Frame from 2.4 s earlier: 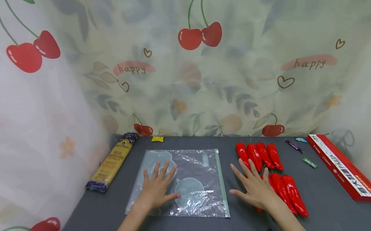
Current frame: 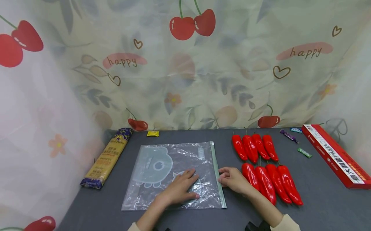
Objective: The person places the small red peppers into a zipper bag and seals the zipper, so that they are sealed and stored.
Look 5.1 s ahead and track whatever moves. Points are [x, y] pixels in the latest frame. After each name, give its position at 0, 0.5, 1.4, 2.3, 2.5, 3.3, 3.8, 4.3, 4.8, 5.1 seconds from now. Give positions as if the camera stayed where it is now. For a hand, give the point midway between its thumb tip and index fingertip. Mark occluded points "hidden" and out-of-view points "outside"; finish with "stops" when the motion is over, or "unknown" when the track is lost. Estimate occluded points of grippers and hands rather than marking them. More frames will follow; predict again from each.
small red pepper: [250, 175] [250, 175] [250, 175] [250, 175] [250, 175] [250, 185] [250, 184] [237, 175] [220, 172] [201, 175]
left hand: [199, 182] [210, 180] [205, 182] [198, 170] stops
right hand: [217, 173] [217, 175] [217, 178] [217, 178] [217, 177] [242, 159] [239, 162] [242, 148] [228, 156] [216, 167]

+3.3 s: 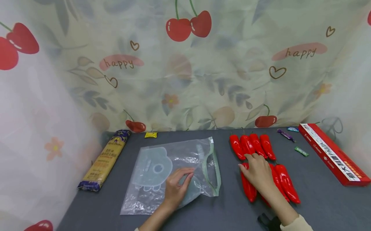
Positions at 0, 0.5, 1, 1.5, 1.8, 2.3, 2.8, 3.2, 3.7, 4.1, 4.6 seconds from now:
small red pepper: [248, 184] [248, 183] [235, 175] [218, 172] [199, 175] [187, 165] stops
small red pepper: [264, 199] [264, 199] [264, 199] [264, 199] [264, 199] [264, 199] [264, 199] [261, 185] [259, 187] [248, 180] [221, 168]
right hand: [239, 159] [237, 162] [240, 148] [226, 156] [214, 167] [225, 164] [252, 162] [251, 166] [244, 166] [245, 153] [236, 153]

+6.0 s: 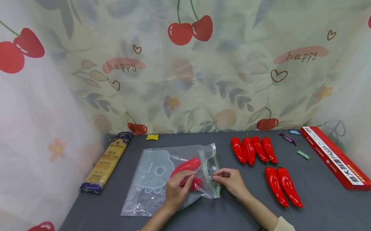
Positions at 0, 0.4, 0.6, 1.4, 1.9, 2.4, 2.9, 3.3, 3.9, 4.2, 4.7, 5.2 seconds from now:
small red pepper: [276, 187] [276, 187] [275, 188] [272, 189] [262, 190] [232, 177] [231, 163] [213, 174] [212, 177] [199, 185] [195, 188] [195, 188]
right hand: [214, 172] [224, 166] [246, 162] [260, 168] [257, 161] [241, 154] [245, 147] [226, 159] [231, 160] [218, 169] [228, 165] [275, 163]

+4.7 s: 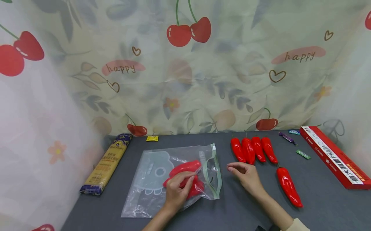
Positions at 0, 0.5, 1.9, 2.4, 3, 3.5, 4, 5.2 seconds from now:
small red pepper: [289, 187] [289, 187] [261, 177] [228, 170] [218, 175] [210, 178] [190, 183] [187, 184]
right hand: [227, 165] [275, 163] [269, 157] [242, 158] [237, 163] [234, 165] [212, 172] [233, 138]

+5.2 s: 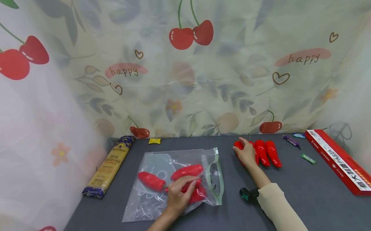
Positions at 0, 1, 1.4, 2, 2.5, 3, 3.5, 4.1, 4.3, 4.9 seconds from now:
small red pepper: [238, 148] [241, 162] [239, 170] [220, 178] [221, 178] [216, 180] [197, 185] stops
right hand: [236, 141] [238, 138] [241, 141] [232, 161] [238, 165] [234, 167] [214, 177] [239, 154] [248, 145] [246, 143]

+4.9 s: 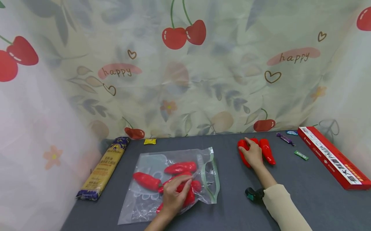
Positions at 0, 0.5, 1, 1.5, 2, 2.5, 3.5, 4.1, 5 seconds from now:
small red pepper: [244, 153] [236, 159] [235, 163] [236, 166] [229, 169] [218, 173] [211, 180] [195, 185] [189, 186]
right hand: [241, 141] [234, 145] [234, 146] [237, 147] [234, 151] [229, 160] [230, 163] [210, 174] [249, 140]

